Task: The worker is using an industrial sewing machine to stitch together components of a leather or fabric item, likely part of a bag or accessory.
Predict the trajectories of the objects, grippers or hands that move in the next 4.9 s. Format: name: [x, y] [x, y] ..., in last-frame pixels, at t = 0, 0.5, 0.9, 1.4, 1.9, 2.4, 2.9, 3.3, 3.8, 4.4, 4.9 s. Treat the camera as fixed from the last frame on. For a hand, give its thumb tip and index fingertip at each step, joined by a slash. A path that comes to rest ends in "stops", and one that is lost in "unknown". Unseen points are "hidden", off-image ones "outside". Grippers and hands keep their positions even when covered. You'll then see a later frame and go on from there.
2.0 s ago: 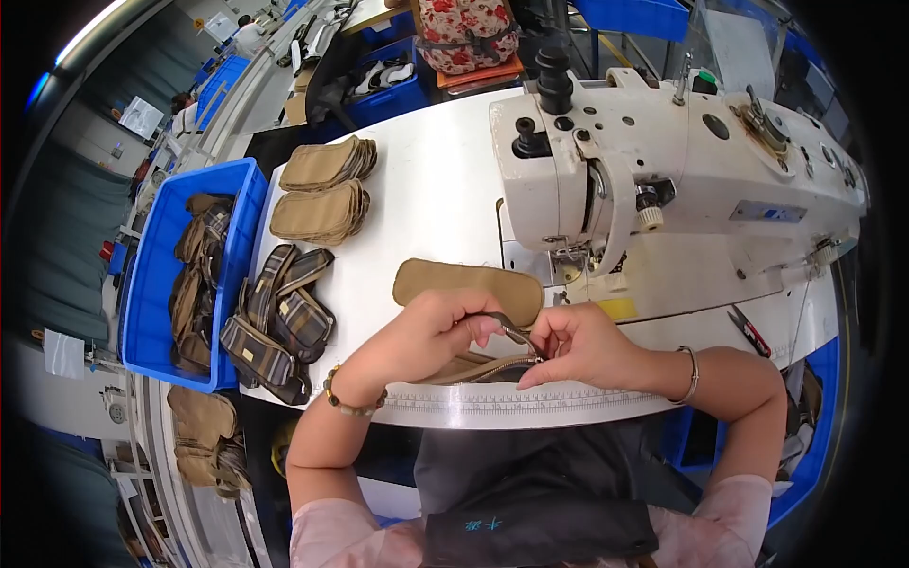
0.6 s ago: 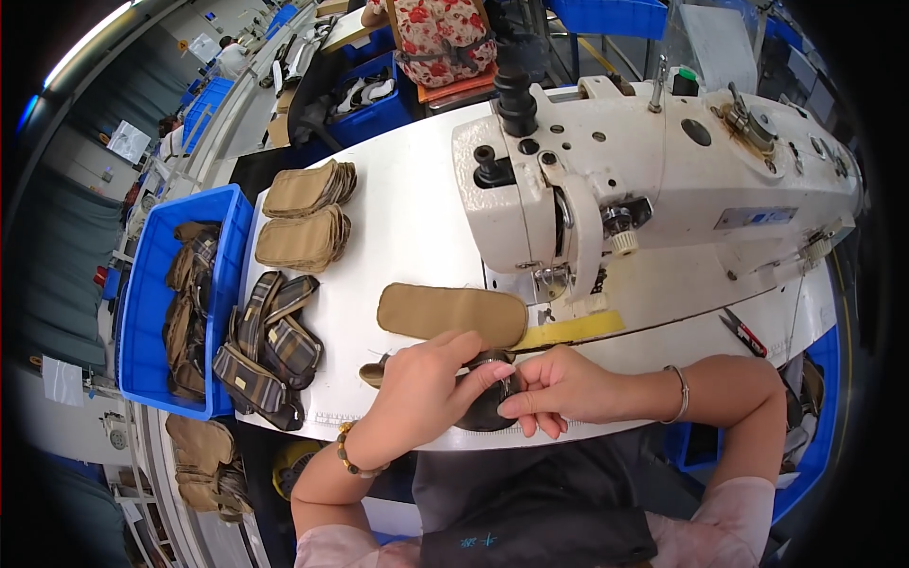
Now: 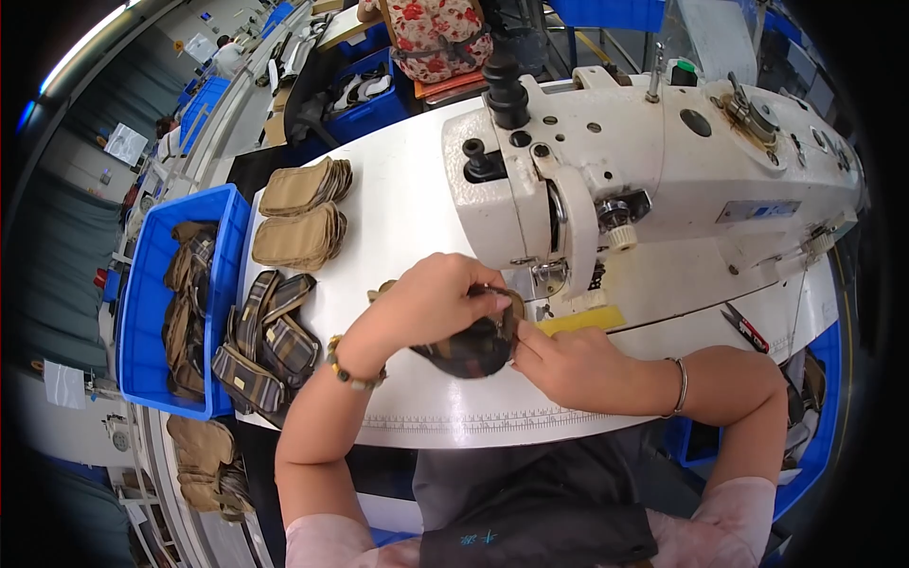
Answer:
dark plaid zippered pouch piece: [462, 338] [457, 335] [452, 330] [451, 331] [452, 329] [454, 326] [453, 327] [453, 309] [457, 297] stops
tan oval fabric panel: [446, 310] [446, 310] [447, 312] [446, 309] [447, 302] [453, 306] [452, 310] [454, 292] [455, 279] stops
left hand: [492, 298]/[492, 287] [505, 297]/[501, 289] [509, 290]/[504, 284] [518, 300]/[511, 293] [524, 293]/[511, 291] [520, 300]/[513, 286] [515, 299]/[510, 283] [502, 269]/[512, 255] [514, 257]/[525, 239] [515, 247]/[526, 228] [518, 308]/[524, 280]
right hand: [521, 370]/[527, 354] [545, 362]/[536, 337] [539, 339]/[535, 320] [544, 353]/[533, 332] [540, 357]/[534, 335] [544, 358]/[532, 332] [547, 356]/[534, 331] [553, 330]/[537, 299] [561, 320]/[545, 293] [568, 316]/[549, 290] [573, 288]/[544, 276]

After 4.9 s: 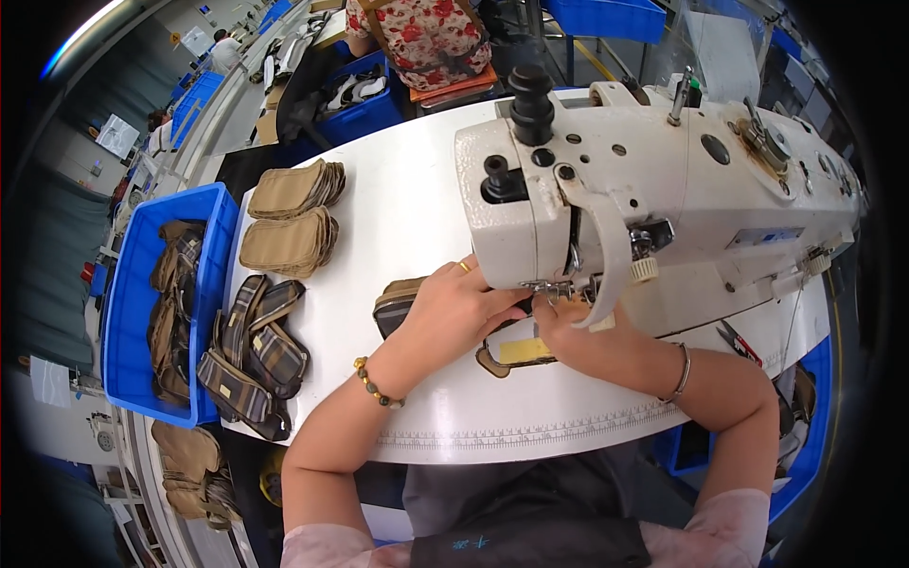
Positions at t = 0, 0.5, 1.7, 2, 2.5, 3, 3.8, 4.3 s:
left hand: [514, 323]/[521, 295] [517, 320]/[526, 292] [516, 302]/[516, 292] [513, 305]/[515, 293] [510, 311]/[517, 290] [518, 310]/[524, 290] [516, 306]/[520, 288] [515, 301]/[519, 287]
right hand: [569, 303]/[541, 291] [562, 315]/[554, 306] [552, 359]/[534, 331] [559, 330]/[554, 316] [553, 340]/[542, 320] [557, 339]/[552, 327] [551, 349]/[534, 319] [557, 342]/[539, 305]

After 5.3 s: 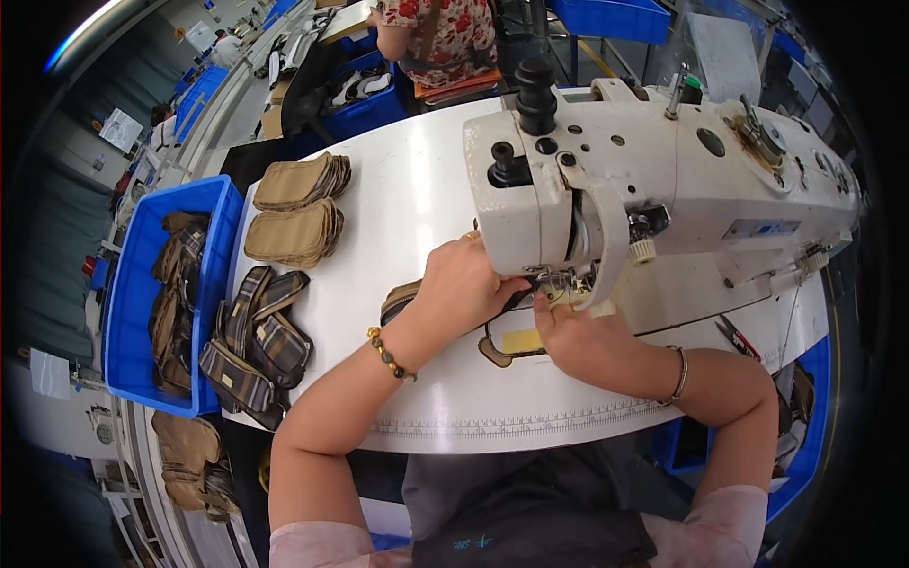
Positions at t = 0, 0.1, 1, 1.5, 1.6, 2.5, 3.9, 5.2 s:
dark plaid zippered pouch piece: [457, 304] [458, 309] [473, 361] [493, 370] [494, 369] [486, 371] [506, 360] [513, 322]
right hand: [559, 327]/[542, 295] [557, 328]/[540, 295] [534, 346]/[531, 322] [548, 340]/[538, 318] [549, 338]/[542, 323] [528, 403]/[531, 380] [548, 407]/[554, 388] [547, 397]/[558, 389]

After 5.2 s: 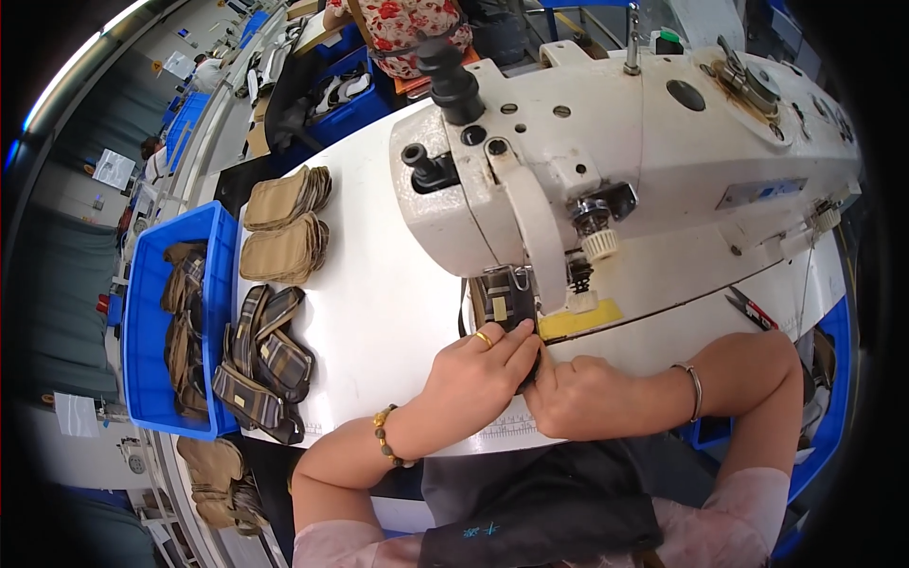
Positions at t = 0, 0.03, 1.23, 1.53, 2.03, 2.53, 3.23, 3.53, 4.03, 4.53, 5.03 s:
dark plaid zippered pouch piece: [507, 315] [506, 315] [508, 301] [509, 299] [506, 300] [509, 301] [514, 302] [512, 295] [507, 289] stops
left hand: [511, 374]/[529, 337] [511, 374]/[529, 337] [493, 319]/[508, 296] [488, 312]/[500, 293] [483, 325]/[488, 299] [516, 335]/[526, 311] [514, 329]/[525, 314] [508, 297]/[514, 282] [513, 275]/[513, 253] [517, 280]/[514, 258] [512, 293]/[513, 266]
right hand: [550, 390]/[561, 382] [551, 390]/[560, 381] [558, 314]/[555, 308] [554, 317]/[556, 314] [555, 319]/[560, 322] [557, 335]/[560, 331] [557, 363]/[564, 358] [559, 331]/[542, 301] [545, 300]/[542, 295] [537, 293]/[529, 286] [568, 311]/[540, 296]

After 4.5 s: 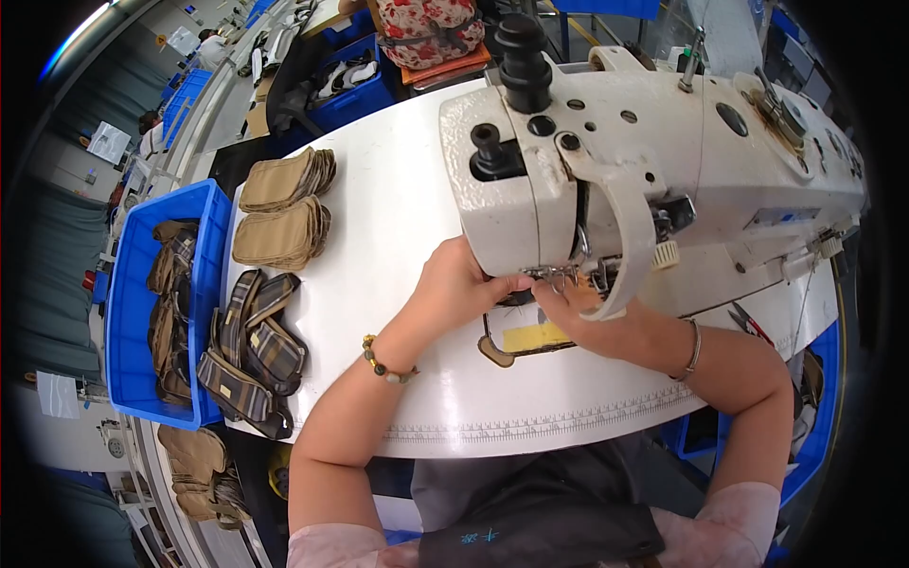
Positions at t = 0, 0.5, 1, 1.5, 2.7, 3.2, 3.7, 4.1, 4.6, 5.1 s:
dark plaid zippered pouch piece: [514, 294] [510, 292] [514, 295] [520, 295] [517, 293] [511, 295] [517, 290] [506, 290] [506, 290] [451, 291]
left hand: [526, 281]/[524, 259] [520, 294]/[522, 266] [524, 290]/[522, 262] [527, 282]/[530, 262] [519, 299]/[523, 277] [511, 294]/[516, 273] [501, 278]/[504, 278] [479, 270]/[489, 255] [494, 277]/[489, 257] [507, 278]/[488, 259]
right hand: [546, 295]/[539, 288] [573, 315]/[546, 299] [549, 303]/[554, 303] [561, 304]/[570, 306] [553, 293]/[560, 294] [567, 291]/[539, 281] [549, 349]/[561, 346] [544, 351]/[555, 345] [546, 351]/[554, 344] [551, 334]/[559, 332]

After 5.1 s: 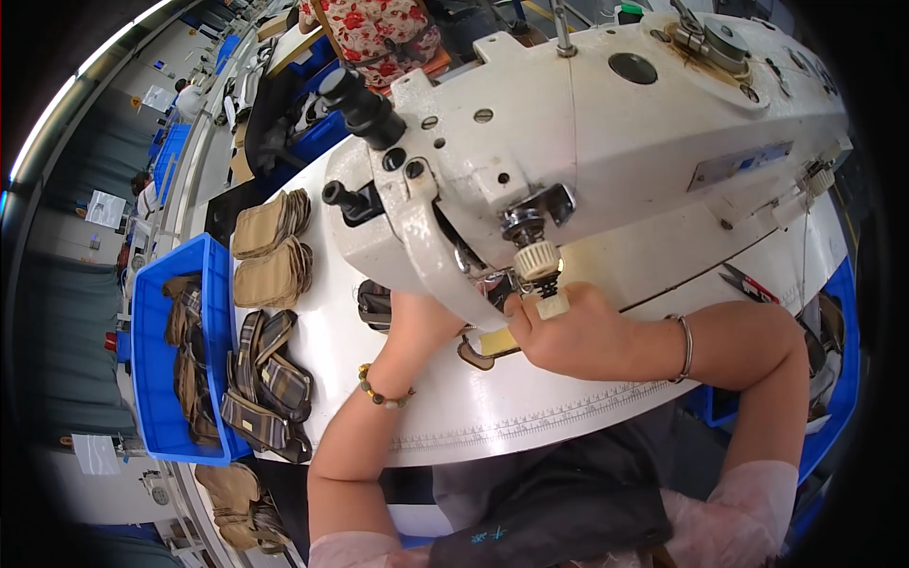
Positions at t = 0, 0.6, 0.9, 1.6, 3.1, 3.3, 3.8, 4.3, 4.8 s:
dark plaid zippered pouch piece: [429, 304] [420, 293] [422, 292] [424, 296] [450, 312] [435, 352] [458, 351] [473, 340] [468, 339]
left hand: [483, 281]/[464, 266] [481, 287]/[476, 256] [487, 277]/[474, 255] [463, 296]/[454, 273] [469, 291]/[464, 283] [442, 275]/[453, 260] [486, 312]/[493, 297] [489, 311]/[498, 292] [482, 305]/[493, 284]
right hand: [533, 330]/[540, 327] [536, 336]/[503, 303] [529, 341]/[496, 310] [533, 333]/[501, 300] [525, 327]/[511, 325] [529, 377]/[524, 377] [529, 347]/[522, 339] [542, 336]/[526, 321] [539, 309]/[524, 296]

